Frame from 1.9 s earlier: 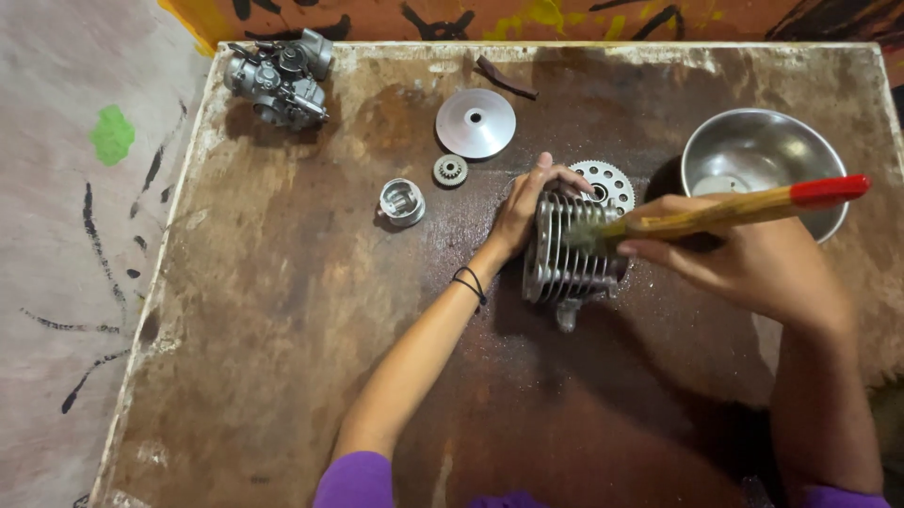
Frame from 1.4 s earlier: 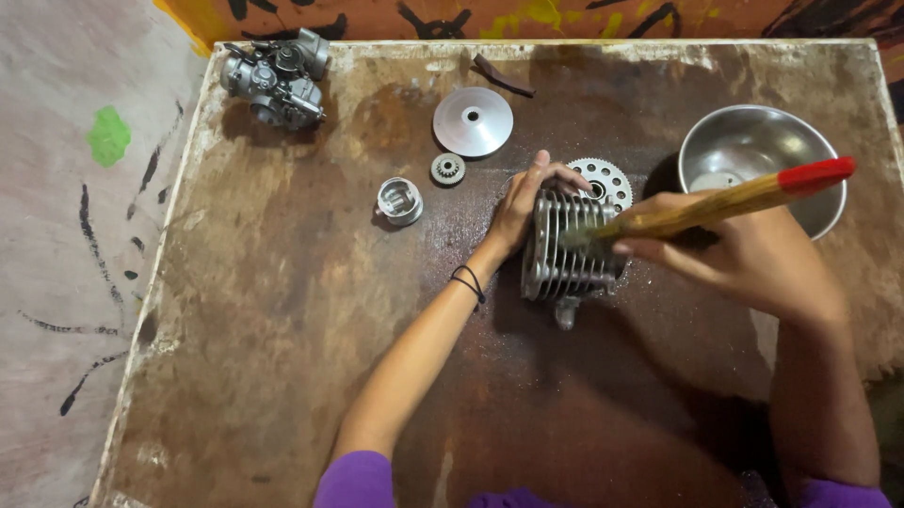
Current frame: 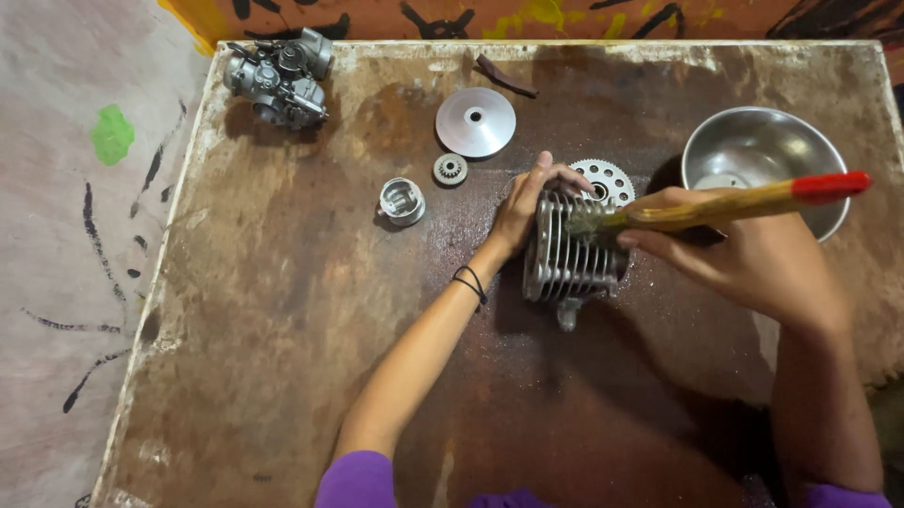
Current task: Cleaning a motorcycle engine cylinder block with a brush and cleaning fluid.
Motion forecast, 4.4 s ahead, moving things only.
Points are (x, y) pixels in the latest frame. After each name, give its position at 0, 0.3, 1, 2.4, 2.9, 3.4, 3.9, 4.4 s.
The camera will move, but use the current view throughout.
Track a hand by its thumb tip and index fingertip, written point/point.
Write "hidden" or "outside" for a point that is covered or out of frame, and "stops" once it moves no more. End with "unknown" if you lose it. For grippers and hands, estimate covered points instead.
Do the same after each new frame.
yellow paintbrush with red tip: (715, 207) (713, 209) (735, 195) (727, 166) (672, 175) (651, 144) (643, 132) (616, 139)
left hand: (539, 161)/(586, 192) (537, 160)/(586, 192) (538, 160)/(585, 192) (537, 158)/(583, 190) (539, 164)/(578, 188) (533, 159)/(573, 174) stops
right hand: (635, 247)/(634, 219) (628, 249)/(629, 220) (646, 232)/(645, 200) (650, 202)/(650, 187) (620, 199)/(612, 181) (611, 184)/(601, 173) (614, 168)/(606, 176) (597, 174)/(597, 193)

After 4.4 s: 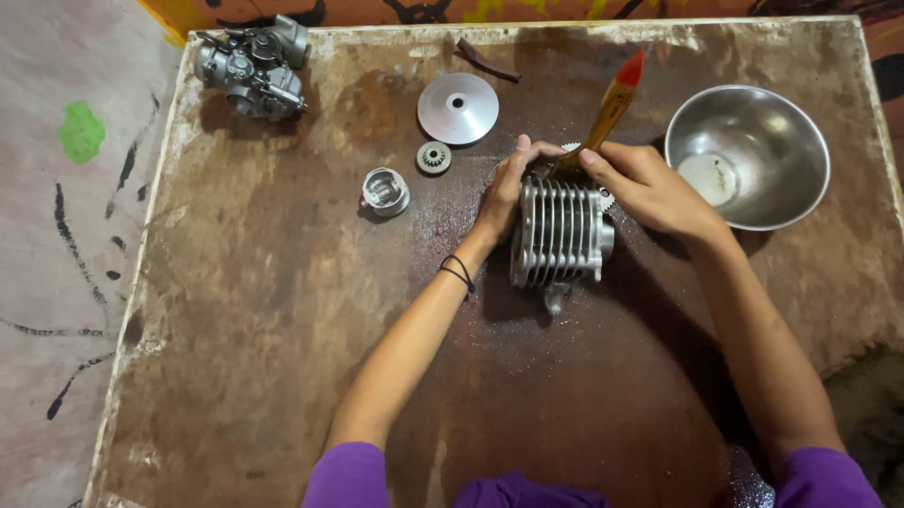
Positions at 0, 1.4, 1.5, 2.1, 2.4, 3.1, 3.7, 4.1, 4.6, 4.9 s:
finned metal engine cylinder block: (559, 234) (561, 233) (562, 235) (564, 222) (569, 251) (592, 281) (606, 307) (598, 304) (560, 242) (559, 226)
yellow paintbrush with red tip: (605, 121) (591, 120) (600, 108) (604, 80) (608, 113) (766, 265) (698, 382) (695, 381) (609, 359) (646, 326)
left hand: (520, 142)/(566, 159) (522, 146)/(562, 155) (522, 138)/(565, 161) (520, 131)/(555, 146) (547, 189)/(534, 150) (591, 246)/(599, 241) (676, 308)/(651, 251) (636, 277)/(623, 262) (604, 186)/(601, 190) (607, 162)/(609, 169)
right hand: (585, 158)/(586, 178) (586, 152)/(581, 171) (597, 140)/(586, 157) (597, 112)/(581, 124) (587, 175)/(574, 156) (679, 278)/(703, 273) (645, 346)/(641, 346) (634, 346)/(633, 348) (586, 316)/(582, 275) (609, 284)/(600, 240)

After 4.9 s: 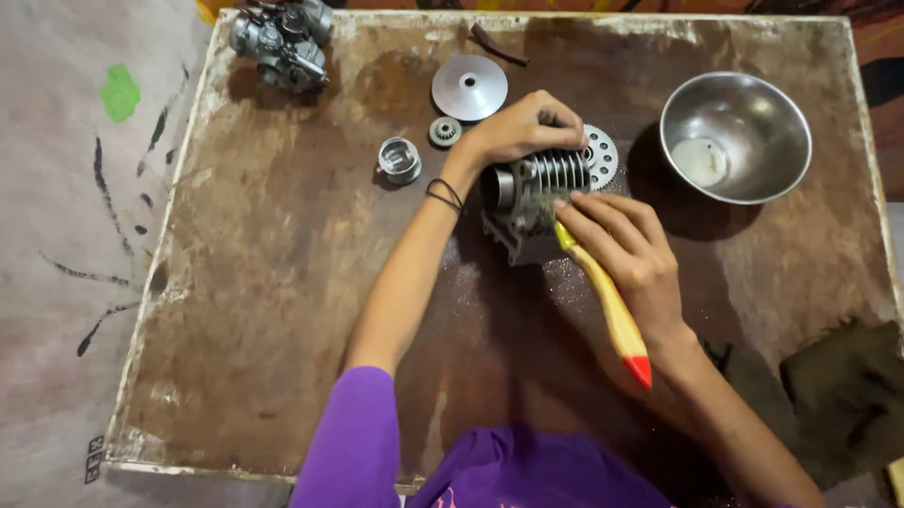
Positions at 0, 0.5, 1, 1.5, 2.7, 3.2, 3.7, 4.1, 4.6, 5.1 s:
yellow paintbrush with red tip: (599, 285) (644, 212) (650, 205) (642, 244) (636, 253) (650, 232) (649, 239) (644, 248) (627, 257) (641, 252)
right hand: (569, 246)/(560, 202) (591, 204)/(588, 177) (605, 228)/(578, 183) (624, 253)/(582, 213) (642, 265)/(585, 230) (642, 235)/(595, 192) (628, 252)/(591, 214) (640, 254)/(591, 215) (618, 275)/(572, 238) (639, 260)/(587, 218)

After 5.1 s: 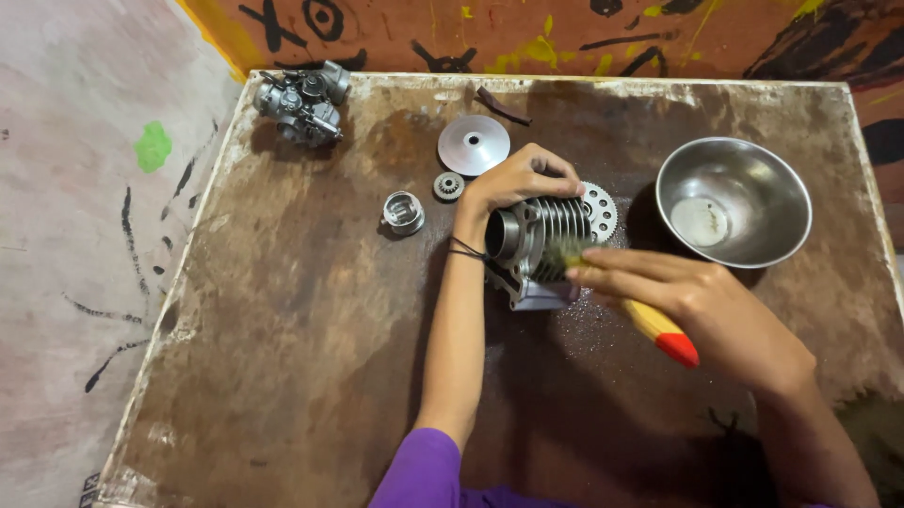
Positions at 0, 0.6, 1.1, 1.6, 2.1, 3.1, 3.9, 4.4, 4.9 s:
yellow paintbrush with red tip: (629, 305) (617, 312) (631, 296) (625, 292) (613, 314) (640, 282) (635, 287) stops
right hand: (628, 312)/(576, 271) (612, 322)/(569, 290) (616, 313)/(588, 290) (605, 308)/(577, 283) (595, 340)/(567, 310) (627, 291)/(591, 260) (615, 294)/(583, 263) (618, 304)/(588, 280) (615, 291)/(582, 256)

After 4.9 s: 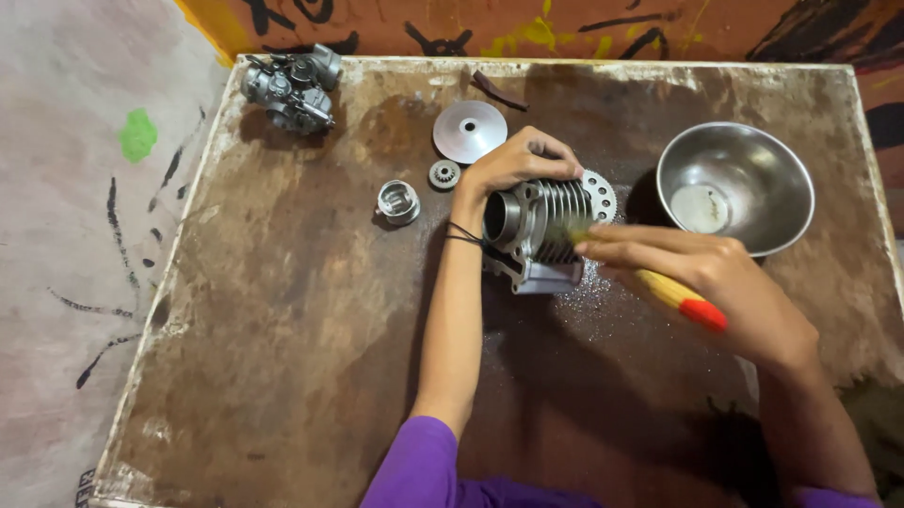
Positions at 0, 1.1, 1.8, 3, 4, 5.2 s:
yellow paintbrush with red tip: (644, 279) (646, 269) (638, 282) (645, 282) (628, 300) (636, 293)
right hand: (622, 281)/(588, 246) (638, 277)/(594, 241) (637, 288)/(585, 251) (645, 288)/(593, 247) (633, 316)/(581, 276) (634, 301)/(594, 275)

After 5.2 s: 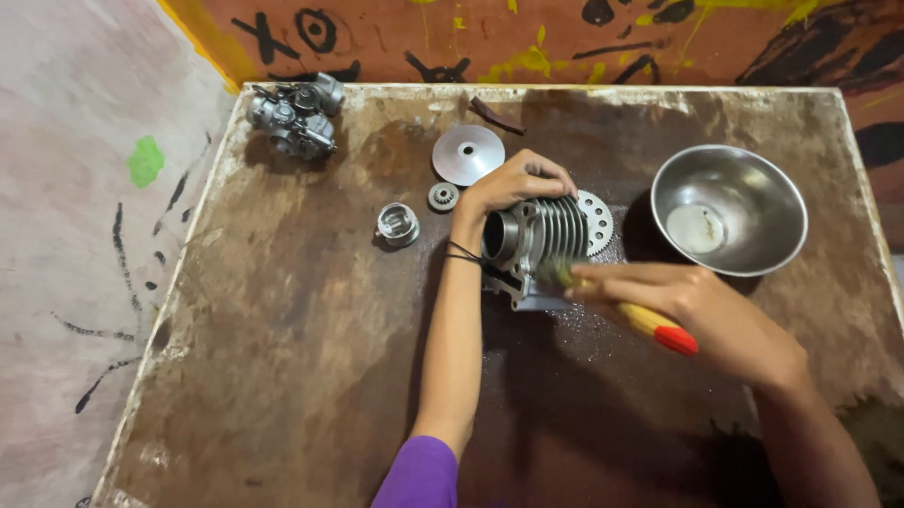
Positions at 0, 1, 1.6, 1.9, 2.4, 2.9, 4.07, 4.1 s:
yellow paintbrush with red tip: (621, 308) (634, 295) (625, 299) (615, 310) (622, 282) (620, 271) (653, 272) (649, 277)
right hand: (620, 315)/(581, 290) (625, 294)/(583, 267) (611, 312)/(583, 283) (600, 322)/(573, 295) (617, 293)/(581, 261) (601, 280)/(580, 253) (618, 288)/(609, 265) (616, 293)/(607, 271)

